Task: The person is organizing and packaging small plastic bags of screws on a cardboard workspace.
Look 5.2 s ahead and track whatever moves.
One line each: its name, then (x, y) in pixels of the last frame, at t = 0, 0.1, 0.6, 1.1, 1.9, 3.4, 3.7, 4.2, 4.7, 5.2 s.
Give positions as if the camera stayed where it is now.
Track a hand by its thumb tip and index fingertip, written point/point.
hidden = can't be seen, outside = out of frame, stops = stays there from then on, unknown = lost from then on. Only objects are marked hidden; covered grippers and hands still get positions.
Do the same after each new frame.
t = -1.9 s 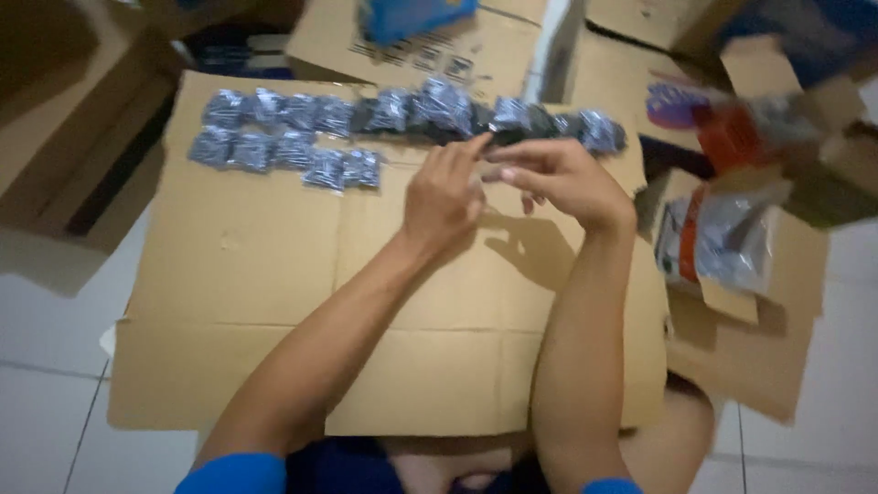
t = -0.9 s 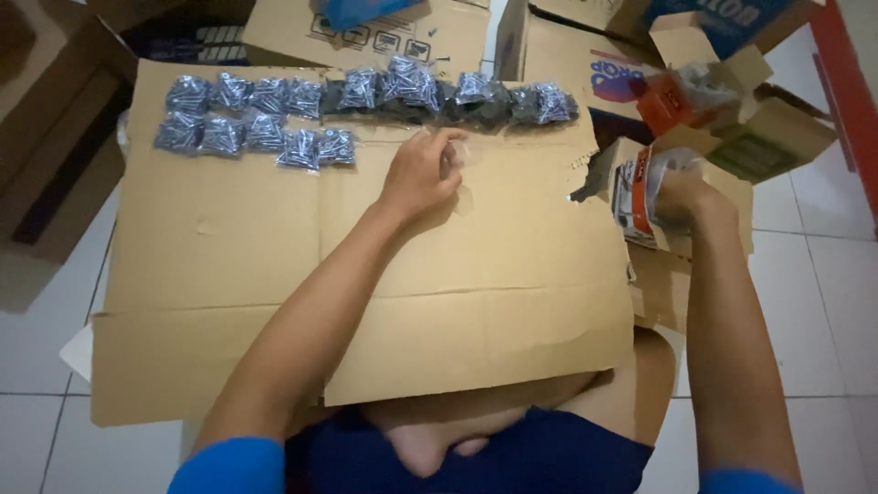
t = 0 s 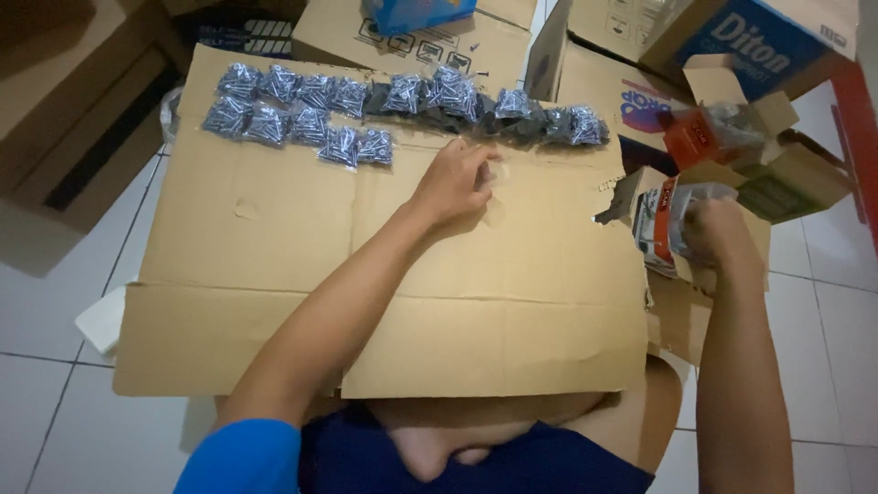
small clear plastic bag: (492, 173) (493, 171) (508, 181) (509, 174) (464, 126) (500, 178) (506, 179) (500, 177) (499, 181) (484, 159)
left hand: (484, 183)/(500, 160) (487, 181)/(500, 160) (505, 205)/(523, 170) (504, 203)/(523, 161) (474, 158)/(479, 124) (491, 205)/(514, 186) (495, 211)/(514, 176) (497, 204)/(516, 177) (497, 214)/(511, 187) (487, 191)/(505, 158)
right hand: (702, 231)/(698, 239) (700, 222)/(702, 223) (573, 186)/(572, 174) (522, 186)/(519, 182) (700, 219)/(685, 207) (615, 183)/(614, 180) (533, 175)/(527, 171) (514, 193)/(514, 194) (517, 173)/(516, 178) (590, 185)/(601, 163)

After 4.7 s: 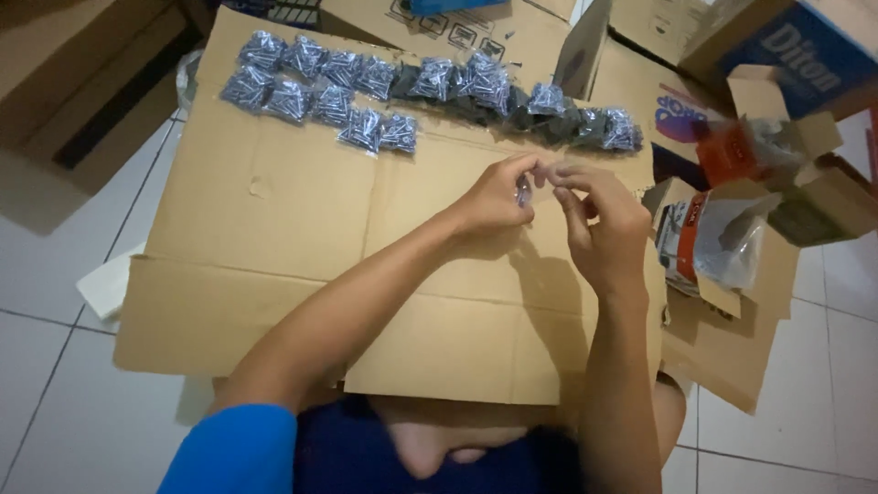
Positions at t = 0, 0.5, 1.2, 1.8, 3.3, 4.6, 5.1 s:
small clear plastic bag: (532, 184) (518, 159) (432, 69) (439, 72) (505, 128) (403, 51) (404, 57)
left hand: (523, 217)/(541, 191) (518, 193)/(541, 160) (449, 102)/(446, 56) (455, 108)/(451, 71) (508, 160)/(513, 119) (435, 72)/(418, 34) (434, 83)/(421, 40)
right hand: (556, 179)/(555, 185) (630, 198)/(646, 176) (695, 255)/(692, 265) (703, 245)/(699, 247) (536, 127)/(526, 121) (698, 228)/(698, 245) (696, 253)/(695, 247)

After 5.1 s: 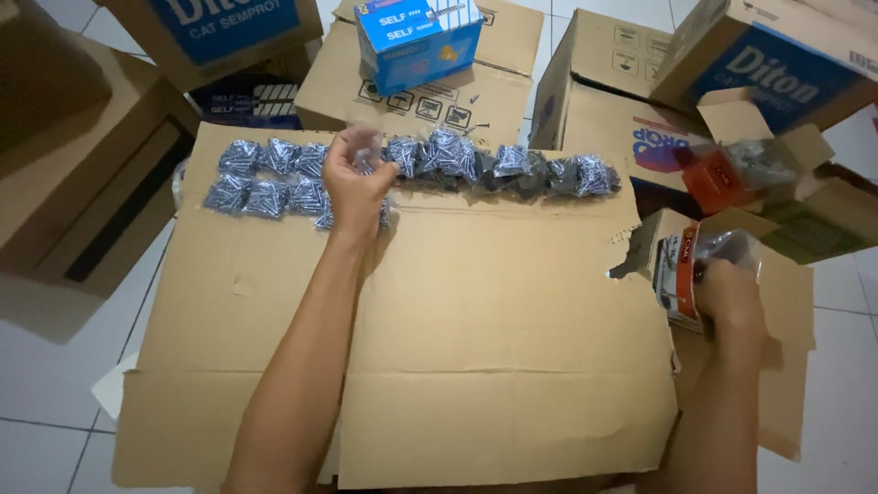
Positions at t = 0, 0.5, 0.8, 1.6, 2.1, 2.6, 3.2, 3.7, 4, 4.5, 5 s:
small clear plastic bag: (364, 150) (374, 155) (378, 158) (390, 151) (417, 167) (443, 188) (444, 186) (370, 152) (334, 142) (321, 140) (399, 163)
left hand: (397, 167)/(377, 133) (403, 169)/(387, 137) (405, 175)/(391, 142) (413, 177)/(395, 146) (431, 194)/(428, 160) (460, 215)/(458, 174) (459, 211)/(457, 182) (402, 177)/(388, 137) (366, 154)/(343, 126) (355, 152)/(335, 124) (421, 188)/(418, 149)
right hand: (698, 288)/(697, 281) (699, 292)/(706, 301) (707, 286)/(708, 285) (705, 289)/(714, 293) (639, 206)/(644, 194) (456, 176)/(446, 173) (467, 189)/(465, 190) (727, 237)/(705, 231) (703, 268)/(697, 255) (698, 274)/(700, 276) (657, 210)/(673, 186)

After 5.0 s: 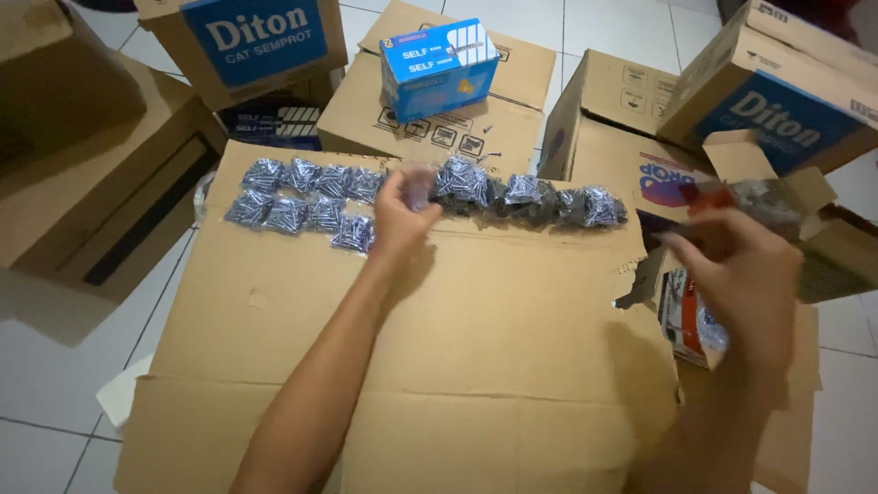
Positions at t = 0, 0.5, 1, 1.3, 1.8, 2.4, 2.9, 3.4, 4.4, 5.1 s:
small clear plastic bag: (417, 189) (472, 214) (464, 217) (466, 211) (482, 206) (478, 205) (485, 211) (472, 210) (458, 199) (276, 150)
left hand: (436, 214)/(435, 177) (470, 243)/(480, 211) (470, 247)/(472, 213) (467, 244)/(468, 206) (462, 239)/(477, 182) (471, 231)/(467, 188) (474, 240)/(471, 189) (442, 195)/(482, 201) (433, 180)/(460, 180) (240, 153)/(259, 127)
right hand: (664, 246)/(680, 224) (492, 194)/(497, 194) (476, 211)/(465, 207) (485, 198)/(474, 192) (501, 201)/(491, 197) (503, 220)/(486, 213) (515, 205)/(510, 213) (494, 211)/(484, 219) (500, 219)/(485, 191) (708, 309)/(713, 326)

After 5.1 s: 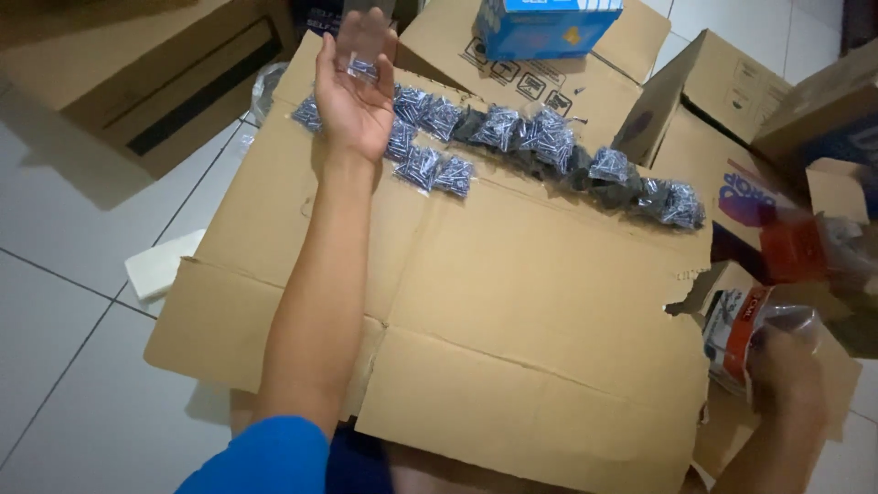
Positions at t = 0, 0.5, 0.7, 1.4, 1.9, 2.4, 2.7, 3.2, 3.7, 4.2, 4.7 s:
small clear plastic bag: (365, 48) (358, 48) (364, 47) (542, 156) (553, 174) (564, 162) (559, 164) (551, 175) (559, 164) (539, 166) (543, 158)
left hand: (327, 42)/(353, 16) (321, 40)/(347, 15) (329, 38)/(356, 17) (530, 135)/(551, 134) (543, 147)/(569, 148) (558, 176)/(577, 170) (559, 175)/(570, 179) (536, 139)/(569, 152) (540, 144)/(565, 158) (527, 134)/(552, 147) (527, 125)/(557, 151)
right hand: (758, 334)/(753, 352) (734, 352)/(740, 351) (740, 354)/(742, 349) (681, 184)/(665, 179) (565, 181)/(554, 162) (597, 149)/(585, 144) (598, 158)/(592, 158) (582, 173)/(572, 152) (589, 162)/(576, 157) (568, 196)/(550, 154) (579, 186)/(569, 139)

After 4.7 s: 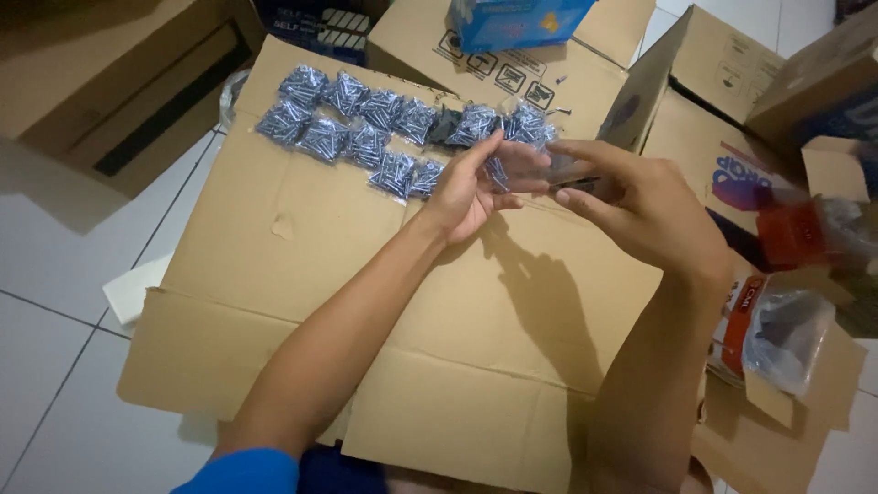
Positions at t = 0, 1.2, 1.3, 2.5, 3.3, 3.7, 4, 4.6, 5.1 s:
small clear plastic bag: (520, 167) (353, 162) (332, 210) (339, 252) (503, 252) (515, 257) (506, 252) (498, 251) (498, 254)
left hand: (502, 131)/(535, 157) (308, 155)/(352, 143) (282, 207)/(325, 187) (302, 239)/(338, 223) (491, 225)/(515, 220) (494, 226)/(522, 222) (489, 226)/(519, 223) (485, 229)/(512, 225) (487, 232)/(513, 226)
right hand: (558, 197)/(546, 147) (752, 356)/(744, 331) (748, 346)/(753, 343) (743, 332)/(750, 319) (628, 309)/(668, 305) (562, 240)/(581, 231) (687, 298)/(701, 293) (732, 362)/(736, 361) (733, 357)/(726, 343)

